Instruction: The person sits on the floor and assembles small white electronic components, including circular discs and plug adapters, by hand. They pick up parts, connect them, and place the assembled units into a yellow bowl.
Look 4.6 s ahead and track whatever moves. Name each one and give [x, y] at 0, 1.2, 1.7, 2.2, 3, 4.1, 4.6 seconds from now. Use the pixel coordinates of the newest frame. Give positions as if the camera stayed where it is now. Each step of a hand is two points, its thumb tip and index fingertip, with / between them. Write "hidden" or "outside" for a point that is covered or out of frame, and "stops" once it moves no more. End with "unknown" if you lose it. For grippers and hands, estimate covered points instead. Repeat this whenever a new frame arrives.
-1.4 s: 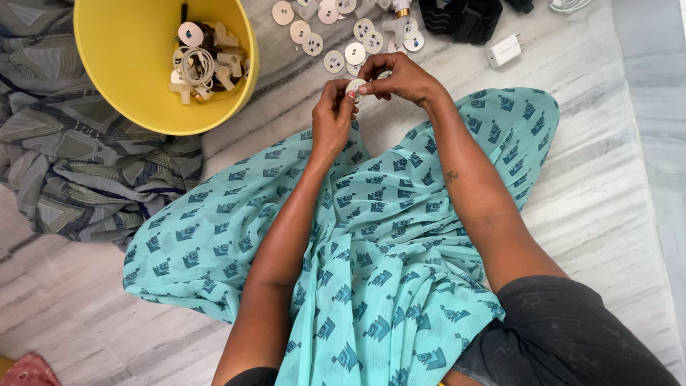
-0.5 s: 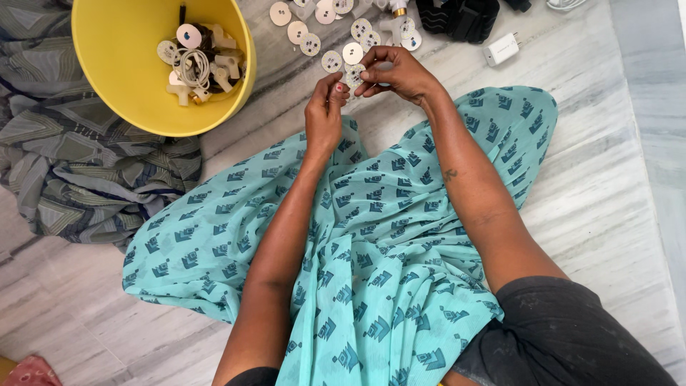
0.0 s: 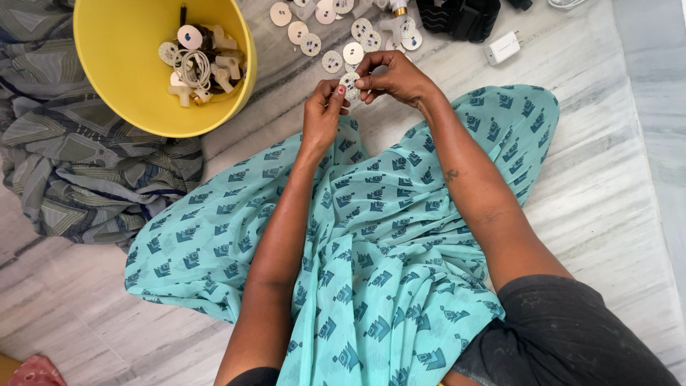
white round disc: hidden [401, 67] [370, 70] [359, 85] stops
left hand: [341, 87]/[347, 87] [256, 71]/[250, 53] [361, 101]/[355, 79] [344, 91]/[355, 93] stops
right hand: [358, 83]/[359, 77] [400, 67]/[417, 61] [374, 75]/[379, 58] [363, 79]/[364, 75] stops

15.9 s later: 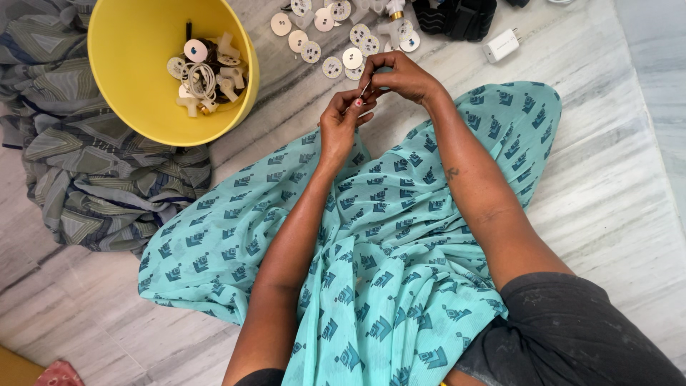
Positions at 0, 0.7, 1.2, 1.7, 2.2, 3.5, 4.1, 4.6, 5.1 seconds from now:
white round disc: [363, 89] [360, 88] [359, 88] [343, 81] hidden [248, 80] stops
white T-shaped plastic connector: [392, 32] [392, 32] [392, 32] [392, 32] [392, 32] [348, 63] [345, 92] [354, 92] [355, 92]
left hand: [358, 100]/[362, 93] [353, 98]/[360, 93] [350, 96]/[358, 94] [329, 91]/[337, 93] [234, 94]/[241, 83] [346, 96]/[345, 83] [345, 101]/[331, 81] [353, 102]/[343, 79] [357, 105]/[350, 81]
right hand: [374, 82]/[365, 84] [371, 83]/[362, 81] [365, 82]/[362, 80] [376, 73]/[381, 83] [389, 93]/[398, 88] [363, 67]/[359, 59] [365, 88]/[366, 66] [372, 80]/[369, 67] [373, 77]/[366, 72]

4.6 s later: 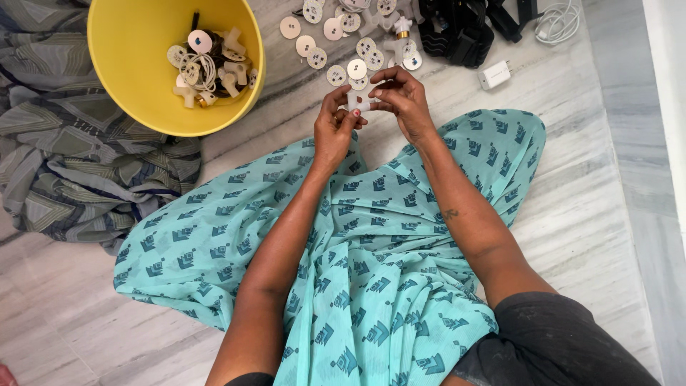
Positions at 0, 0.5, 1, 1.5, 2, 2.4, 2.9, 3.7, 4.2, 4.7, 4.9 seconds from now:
white T-shaped plastic connector: [359, 101] [361, 101] [327, 95] [362, 102] [391, 88] hidden hidden hidden hidden hidden hidden
coiled white cable: hidden hidden hidden hidden hidden outside outside [366, 95] [366, 105] stops
left hand: [356, 111]/[349, 87] [360, 114]/[355, 90] [335, 102]/[314, 80] [364, 114]/[354, 96] [361, 110]/[358, 106] [365, 115]/[362, 111] [365, 120]/[363, 116] [354, 109]/[341, 89] [344, 102]/[353, 98] [355, 104]/[358, 98] [358, 105]/[360, 100]
right hand: [378, 92]/[376, 79] [380, 88]/[373, 83] [405, 65]/[399, 78] [370, 94]/[370, 93] [393, 86]/[396, 85] [378, 69]/[388, 50] outside [381, 108]/[387, 90] [380, 110]/[376, 88] [378, 94]/[375, 88] [376, 95]/[373, 90]

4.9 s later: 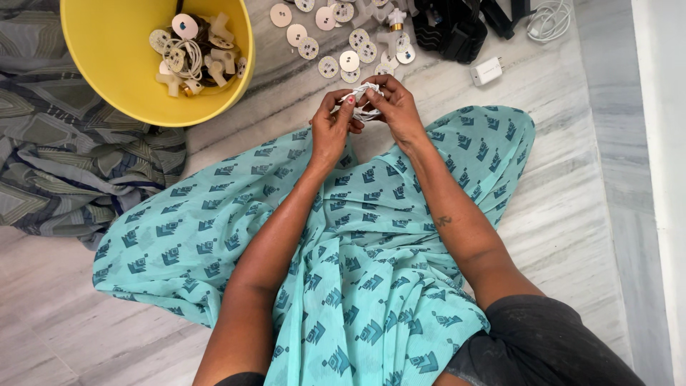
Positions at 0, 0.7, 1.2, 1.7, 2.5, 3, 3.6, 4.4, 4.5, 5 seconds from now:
coiled white cable: [362, 101] [210, 33] [194, 24] stops
white T-shaped plastic connector: [364, 13] [364, 13] [364, 13] [364, 13] [367, 16] [354, 87] [344, 94] [352, 97] [348, 95] [335, 134]
white T-shaped plastic connector: hidden [385, 20] [385, 20] [385, 20] [373, 83] [365, 118] [388, 98] [385, 109] [387, 101] [381, 87]
left hand: [350, 99]/[352, 93] [212, 68]/[188, 52] [245, 76]/[247, 68] [335, 95]/[336, 74] [336, 97]/[344, 84] [346, 97]/[349, 85] [340, 95]/[338, 99] [344, 94]/[346, 81] [341, 93]/[344, 79] [328, 89]/[339, 109]
right hand: [370, 89]/[365, 84] [353, 164]/[357, 155] [362, 187]/[366, 180] [349, 172]/[359, 168] [376, 35]/[377, 15] [364, 94]/[357, 87] [399, 62]/[377, 73] [370, 88]/[369, 91] [378, 84]/[375, 74] [384, 97]/[377, 69]

